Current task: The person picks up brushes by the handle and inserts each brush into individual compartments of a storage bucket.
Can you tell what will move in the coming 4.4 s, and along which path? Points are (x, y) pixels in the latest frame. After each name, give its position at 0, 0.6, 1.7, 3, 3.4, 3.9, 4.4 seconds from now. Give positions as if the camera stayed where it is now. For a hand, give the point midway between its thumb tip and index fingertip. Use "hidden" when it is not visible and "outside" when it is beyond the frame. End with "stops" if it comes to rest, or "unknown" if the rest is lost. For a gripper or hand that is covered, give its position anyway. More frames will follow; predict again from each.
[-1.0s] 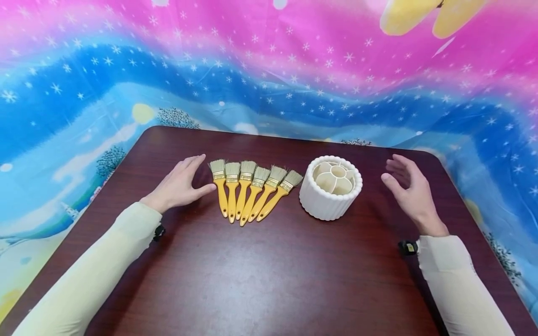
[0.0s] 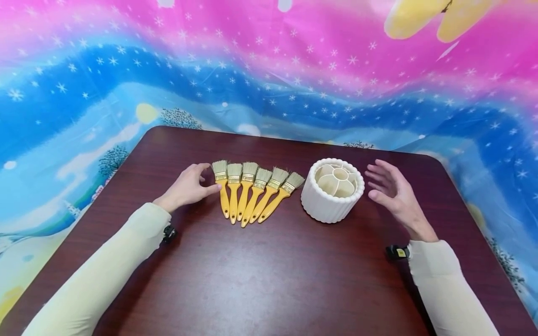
yellow-handled paintbrush: (223, 187) (223, 187) (222, 187) (212, 187) (211, 187) (207, 186) (207, 185)
right hand: (377, 177) (368, 181) (358, 186) stops

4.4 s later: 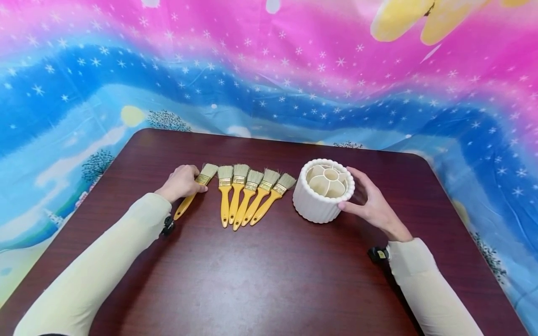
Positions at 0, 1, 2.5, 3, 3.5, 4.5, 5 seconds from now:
yellow-handled paintbrush: (197, 189) (196, 184) (221, 171) (236, 169) (252, 166) (284, 160) (297, 157)
left hand: (204, 182) (202, 179) (228, 167) (245, 166) (261, 163) (293, 156) (306, 150)

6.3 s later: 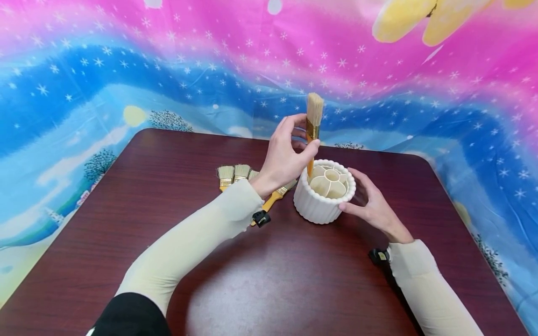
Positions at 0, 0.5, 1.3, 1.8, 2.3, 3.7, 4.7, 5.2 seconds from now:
yellow-handled paintbrush: (313, 137) (312, 145) (314, 158) (313, 163) (313, 167) stops
left hand: (318, 129) (317, 135) (317, 150) (317, 156) (318, 162) (320, 167) (312, 166) (304, 165)

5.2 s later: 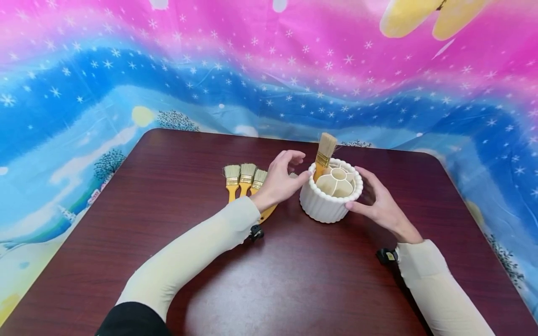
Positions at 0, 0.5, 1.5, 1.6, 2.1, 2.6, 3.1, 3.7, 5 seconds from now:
left hand: (310, 164) (296, 165) (270, 168) (268, 169) (257, 170) (247, 173) (242, 179) (239, 184) (229, 186)

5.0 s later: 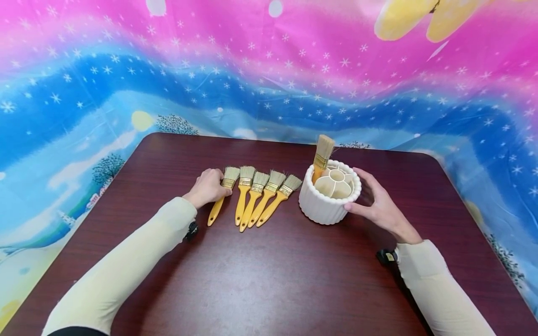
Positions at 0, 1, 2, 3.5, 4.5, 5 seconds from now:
yellow-handled paintbrush: (224, 193) (221, 188) (219, 188) (217, 183) (224, 181) (234, 182)
left hand: (228, 189) (227, 187) (226, 185) (224, 177) (232, 173) (240, 175)

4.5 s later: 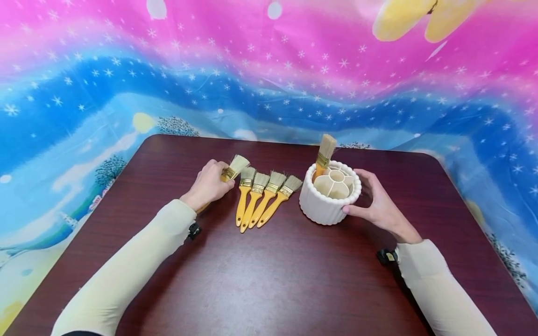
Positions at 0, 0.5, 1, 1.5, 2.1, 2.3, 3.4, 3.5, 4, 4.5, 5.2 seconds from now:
yellow-handled paintbrush: (222, 180) (231, 180) (238, 179) (251, 176) (264, 175) (266, 174) (281, 172) (282, 171) (289, 166) (298, 160) (308, 152)
left hand: (233, 174) (240, 176) (249, 174) (262, 171) (275, 170) (277, 169) (290, 166) (292, 166) (298, 159) (307, 151) (317, 142)

